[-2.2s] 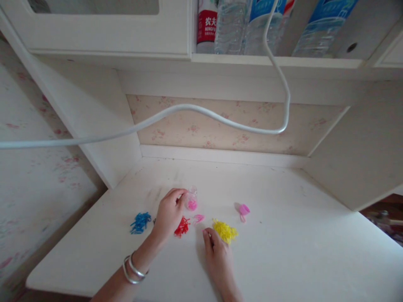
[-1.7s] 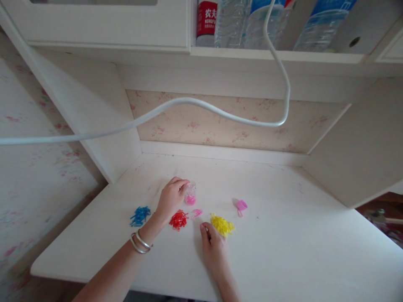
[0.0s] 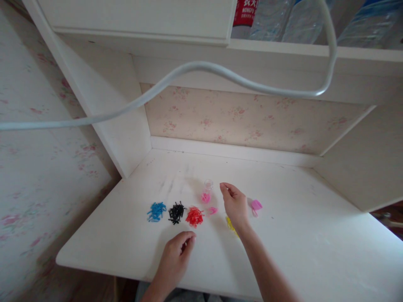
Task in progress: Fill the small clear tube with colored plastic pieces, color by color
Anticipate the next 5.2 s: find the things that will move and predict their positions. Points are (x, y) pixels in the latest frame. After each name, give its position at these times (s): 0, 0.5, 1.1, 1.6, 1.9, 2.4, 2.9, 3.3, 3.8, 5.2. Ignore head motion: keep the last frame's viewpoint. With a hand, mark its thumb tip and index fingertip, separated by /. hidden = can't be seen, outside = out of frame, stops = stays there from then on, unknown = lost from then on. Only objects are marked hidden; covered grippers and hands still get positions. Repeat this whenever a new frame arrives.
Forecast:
pink plastic loop: hidden hidden hidden hidden hidden hidden hidden (216, 215) (218, 187) hidden
left hand: (194, 238)/(198, 238) (208, 222)/(209, 221) (205, 219)/(211, 216) (205, 184)/(206, 185) (208, 180)/(209, 180) (202, 201)/(203, 201) (199, 234)/(202, 233) (197, 233)/(202, 236) (197, 232)/(200, 239) (200, 234)/(204, 240)
right hand: (223, 185)/(219, 186) (224, 229)/(220, 229) (224, 229)/(219, 229) (224, 229)/(218, 230) (223, 227)/(217, 229) (222, 226)/(217, 228) (213, 213)/(216, 216) (219, 217)/(217, 220) (224, 189)/(221, 191) (217, 223)/(214, 224)

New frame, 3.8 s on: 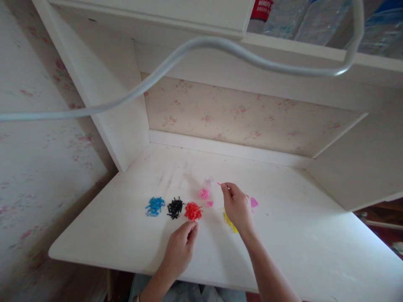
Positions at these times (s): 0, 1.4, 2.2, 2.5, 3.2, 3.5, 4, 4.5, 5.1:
left hand: (197, 227)/(199, 234) (200, 229)/(203, 235) (207, 209)/(210, 207) (206, 199)/(206, 200) (211, 177)/(210, 177) (209, 177)/(210, 177) (209, 178)/(209, 177) (200, 238)/(201, 240) (198, 238)/(201, 239)
right hand: (225, 185)/(221, 187) (216, 218)/(212, 219) (222, 217)/(216, 220) (220, 218)/(215, 220) (220, 218)/(214, 221) (219, 218)/(214, 221) (218, 218)/(213, 221) (214, 208)/(215, 202) (216, 211)/(216, 218)

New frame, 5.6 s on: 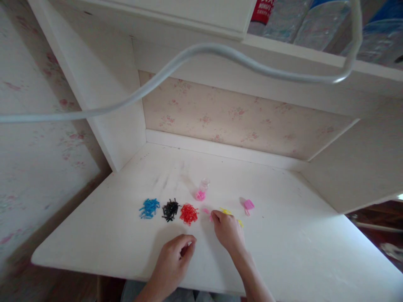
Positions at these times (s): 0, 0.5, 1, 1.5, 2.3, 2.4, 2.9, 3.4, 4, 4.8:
pink plastic loop: hidden (209, 219) (210, 217) (205, 224) (217, 190) (213, 183) hidden hidden hidden hidden
pink plastic loop: hidden hidden hidden hidden (198, 232) (198, 234) (199, 235) (200, 235) (204, 234) (208, 180)
left hand: (194, 244)/(198, 244) (197, 245)/(199, 249) (197, 241)/(198, 241) (205, 226)/(206, 226) (197, 232)/(198, 234) (196, 232)/(198, 235) (197, 234)/(199, 238) (200, 235)/(202, 240) (204, 238)/(205, 242) (207, 180)/(207, 181)
right hand: (214, 214)/(213, 222) (211, 223)/(209, 221) (212, 220)/(208, 225) (206, 226)/(198, 226) (221, 191)/(218, 187) (218, 183)/(216, 178) (210, 181)/(209, 176) (212, 206)/(211, 201) (213, 216)/(210, 218) (215, 214)/(211, 215)

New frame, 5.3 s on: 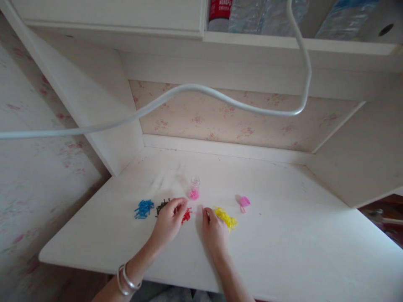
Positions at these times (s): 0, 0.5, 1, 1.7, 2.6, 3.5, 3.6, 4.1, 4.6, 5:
pink plastic loop: (200, 209) (203, 203) (196, 178) hidden hidden hidden hidden hidden hidden hidden
pink plastic loop: hidden (196, 214) (196, 214) (196, 214) (199, 215) (195, 177) hidden hidden hidden hidden
left hand: (187, 204)/(189, 202) (187, 237)/(192, 239) (182, 237)/(188, 237) (187, 225)/(192, 226) (195, 215)/(197, 216) (193, 177)/(195, 178) (191, 176)/(193, 176) (186, 240)/(191, 238) (182, 243)/(187, 242) (181, 245)/(187, 243)
right hand: (206, 211)/(203, 213) (206, 204)/(204, 205) (198, 177)/(197, 179) (207, 228)/(203, 228) (208, 231)/(202, 232) (206, 230)/(201, 232) (206, 229)/(201, 231) (212, 237)/(209, 238) (236, 244)/(234, 242) (242, 235)/(239, 226)

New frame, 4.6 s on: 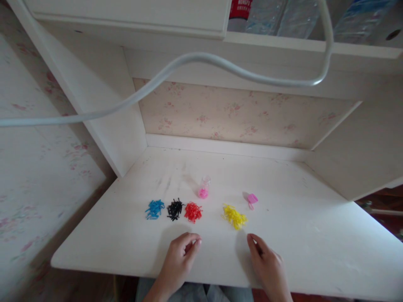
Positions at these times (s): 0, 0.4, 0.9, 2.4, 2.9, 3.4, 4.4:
pile of yellow plastic loops: (234, 216) (234, 216) (229, 216) (226, 219) stops
left hand: (200, 242)/(204, 240) (200, 243)/(204, 242) (201, 244)/(204, 242) (225, 241)/(223, 240) (228, 233)/(228, 236) (227, 235)/(228, 235) (207, 227)/(208, 230)
right hand: (250, 239)/(246, 238) (254, 231)/(249, 223) (238, 223)/(233, 222) (239, 228)/(235, 230) (244, 228)/(238, 228) (235, 203)/(229, 204) (204, 188)/(209, 172)

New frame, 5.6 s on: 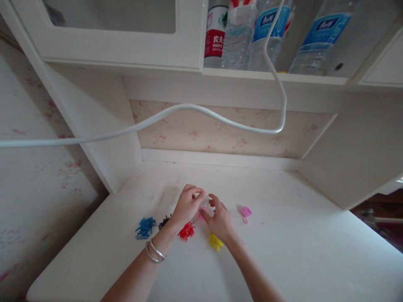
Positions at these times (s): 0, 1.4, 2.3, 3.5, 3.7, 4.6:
yellow plastic loop: hidden hidden (230, 238) (230, 232) (225, 222) (205, 197)
left hand: (204, 192)/(206, 193) (209, 241)/(214, 242) (212, 249)/(217, 252) (203, 249)/(206, 254) (202, 249)/(204, 250) (201, 250)/(205, 244)
right hand: (204, 210)/(208, 195) (225, 250)/(220, 250) (235, 244)/(231, 242) (233, 234)/(231, 236) (229, 224)/(227, 223) (207, 197)/(205, 195)

